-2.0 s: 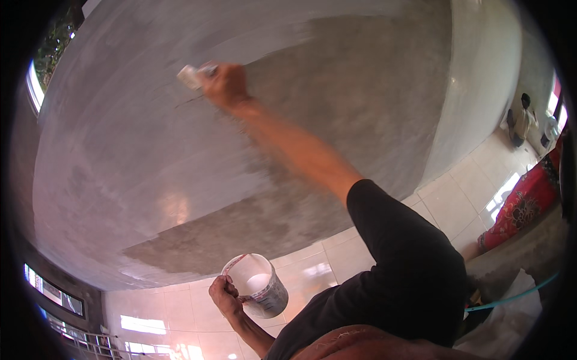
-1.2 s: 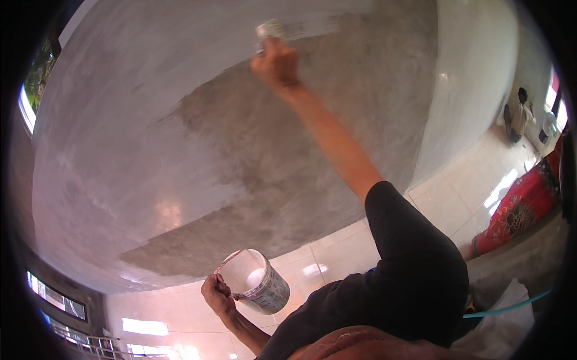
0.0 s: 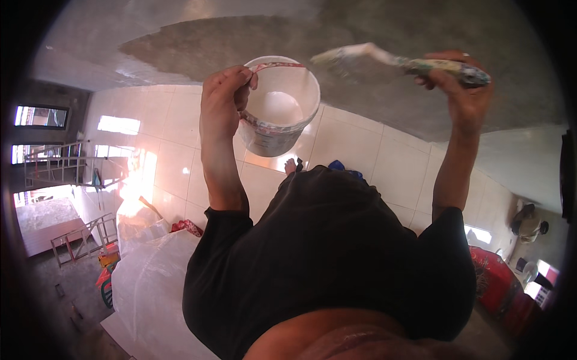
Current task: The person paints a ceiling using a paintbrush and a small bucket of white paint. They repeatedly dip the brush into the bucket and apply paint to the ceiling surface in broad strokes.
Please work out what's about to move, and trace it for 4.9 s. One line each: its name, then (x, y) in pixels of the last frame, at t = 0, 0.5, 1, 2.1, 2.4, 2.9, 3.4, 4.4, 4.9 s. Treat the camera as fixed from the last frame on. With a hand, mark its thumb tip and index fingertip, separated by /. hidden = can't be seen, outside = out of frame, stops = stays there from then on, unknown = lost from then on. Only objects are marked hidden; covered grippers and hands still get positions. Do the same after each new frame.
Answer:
paintbrush: (401, 63) (300, 111) (309, 103) (310, 96) (312, 102) (295, 96) (312, 93) (297, 102) (306, 93)
small white paint bucket: (276, 106) (285, 112) (291, 112) (288, 113) (294, 112) (287, 115) (286, 116) (280, 114) (281, 114)
left hand: (244, 71)/(250, 87) (273, 80)/(277, 97) (281, 86)/(284, 103) (260, 87)/(267, 103) (256, 85)/(265, 100) (245, 90)/(256, 106) (248, 91)/(258, 105) (250, 86)/(256, 101) (252, 86)/(258, 103)
right hand: (436, 71)/(431, 61) (311, 117)/(304, 105) (315, 116)/(315, 103) (312, 106)/(314, 94) (313, 101)/(315, 102) (308, 106)/(309, 92) (315, 104)/(318, 93) (298, 101)/(300, 101) (307, 100)/(306, 87)

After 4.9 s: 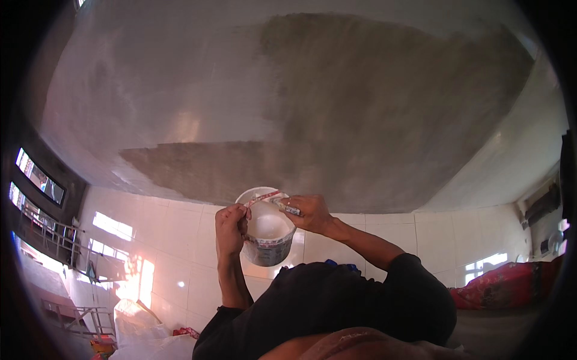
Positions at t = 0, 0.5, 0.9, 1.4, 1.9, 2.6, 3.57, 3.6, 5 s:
paintbrush: (283, 207) (283, 214) (341, 158) (386, 34) (404, 37) (433, 58) (477, 74) (476, 72) (304, 27)
small white paint bucket: (266, 226) (268, 225) (261, 230) (249, 227) (261, 227) (254, 232) stops
left hand: (242, 206)/(248, 219) (242, 204)/(249, 216) (230, 210)/(237, 219) (219, 206)/(226, 215) (231, 207)/(236, 216) (222, 216)/(228, 225) (208, 213)/(216, 223) (209, 212)/(217, 223) (216, 212)/(223, 221)
right hand: (285, 212)/(282, 202) (288, 213)/(289, 211) (363, 158)/(363, 156) (402, 40)/(403, 40) (398, 42)/(404, 46) (430, 59)/(434, 62) (476, 71)/(479, 75) (477, 72)/(480, 76) (300, 36)/(306, 32)

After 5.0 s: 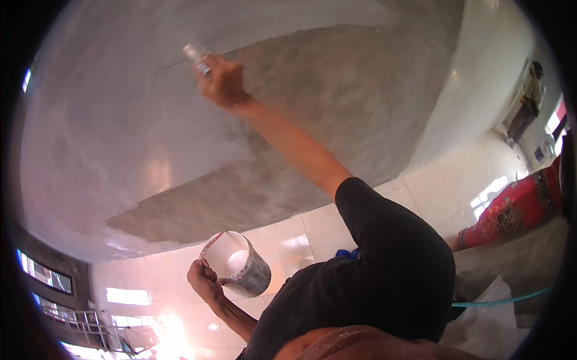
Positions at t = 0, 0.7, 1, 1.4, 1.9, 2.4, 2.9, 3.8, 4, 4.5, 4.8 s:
paintbrush: (197, 58) (419, 36) (327, 22) (254, 80) (244, 244) (250, 250) (252, 238) (256, 248) (259, 238) (258, 243) (261, 231)
small white paint bucket: (236, 264) (236, 263) (237, 262) (230, 259) (224, 260) (230, 262) (237, 256) (245, 263) stops
left hand: (194, 260)/(204, 266) (188, 262)/(198, 269) (195, 257)/(204, 264) (201, 251)/(211, 258) (203, 244)/(213, 254) (213, 245)/(222, 254) (207, 252)/(218, 262) (224, 260)/(234, 269) (218, 257)/(228, 265) (223, 250)/(233, 259) (229, 249)/(239, 259)
right hand: (196, 69)/(201, 62) (424, 36)/(427, 39) (322, 26)/(329, 27) (215, 93)/(219, 87) (255, 242)/(246, 234) (259, 251)/(253, 245) (256, 244)/(251, 234) (272, 252)/(258, 247) (264, 244)/(260, 237) (263, 239)/(263, 236) (267, 235)/(259, 227)

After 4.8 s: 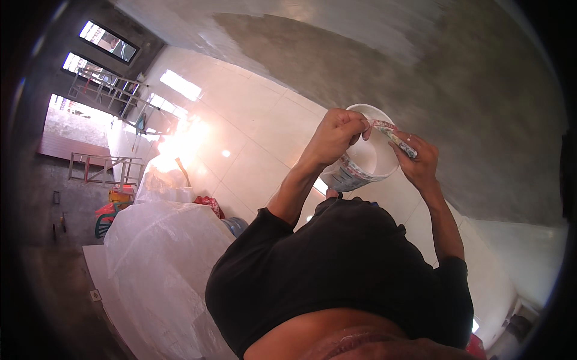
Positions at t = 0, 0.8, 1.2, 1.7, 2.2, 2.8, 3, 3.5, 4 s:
paintbrush: (393, 138) (377, 144) (386, 132) (382, 142) (385, 139) (478, 16) (485, 7) (516, 38) (482, 6)
small white paint bucket: (361, 148) (362, 147) (362, 149) (363, 148) (358, 146) (329, 123) (321, 118) (314, 114) (314, 123)
left hand: (366, 124)/(363, 140) (354, 111)/(355, 127) (354, 117)/(354, 132) (354, 115)/(356, 131) (344, 113)/(344, 128) (315, 89)/(317, 102) (307, 83)/(309, 95) (293, 84)/(295, 95) (288, 85)/(288, 96)
right hand: (393, 145)/(396, 133) (383, 145)/(384, 146) (385, 137)/(391, 130) (389, 141)/(390, 143) (384, 144)/(389, 135) (491, 31)/(493, 31) (498, 21)/(500, 22) (509, 37)/(513, 45) (487, 15)/(493, 18)

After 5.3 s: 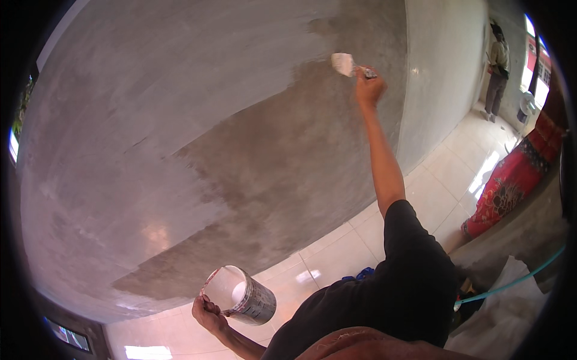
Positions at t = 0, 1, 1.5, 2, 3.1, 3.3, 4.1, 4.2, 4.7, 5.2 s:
paintbrush: (352, 67) (357, 68) (255, 103) (344, 63) (214, 85) (243, 74) (203, 98) (252, 77) (282, 129) (257, 246)
small white paint bucket: (240, 295) (240, 297) (245, 296) (242, 297) (239, 302) (242, 299) (244, 308) (243, 306) (241, 302) (242, 291)
left hand: (196, 297)/(205, 303) (198, 297)/(207, 302) (195, 296)/(206, 302) (201, 297)/(211, 303) (211, 305)/(221, 310) (212, 304)/(222, 309) (212, 312)/(222, 318) (211, 310)/(220, 316) (212, 304)/(221, 311) (212, 293)/(223, 301)
right hand: (356, 69)/(359, 68) (363, 70)/(366, 69) (259, 110)/(263, 105) (340, 63)/(345, 64) (219, 84)/(223, 81) (242, 78)/(247, 76) (205, 94)/(211, 95) (255, 73)/(260, 74) (300, 118)/(299, 119) (264, 233)/(263, 232)

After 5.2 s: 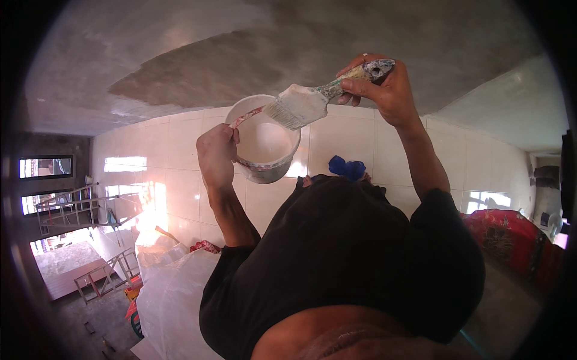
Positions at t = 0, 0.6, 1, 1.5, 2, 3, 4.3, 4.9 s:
paintbrush: (326, 93) (335, 101) (362, 63) (359, 65) (358, 69) (324, 127) (340, 114) (349, 103)
small white paint bucket: (263, 139) (266, 144) (281, 123) (297, 113) (293, 134) (306, 151) (310, 145) (305, 143)
left hand: (223, 128)/(233, 143) (233, 132)/(236, 146) (239, 98)/(247, 112) (269, 83)/(276, 96) (257, 105)/(270, 118) (257, 114)/(275, 132) (281, 110)/(293, 131) (283, 106)/(297, 126)
right hand: (346, 81)/(344, 79) (361, 95)/(359, 95) (390, 54)/(389, 58) (384, 56)/(382, 59) (380, 51)/(377, 52) (344, 128)/(329, 114) (351, 115)/(352, 103) (353, 109)/(349, 95)

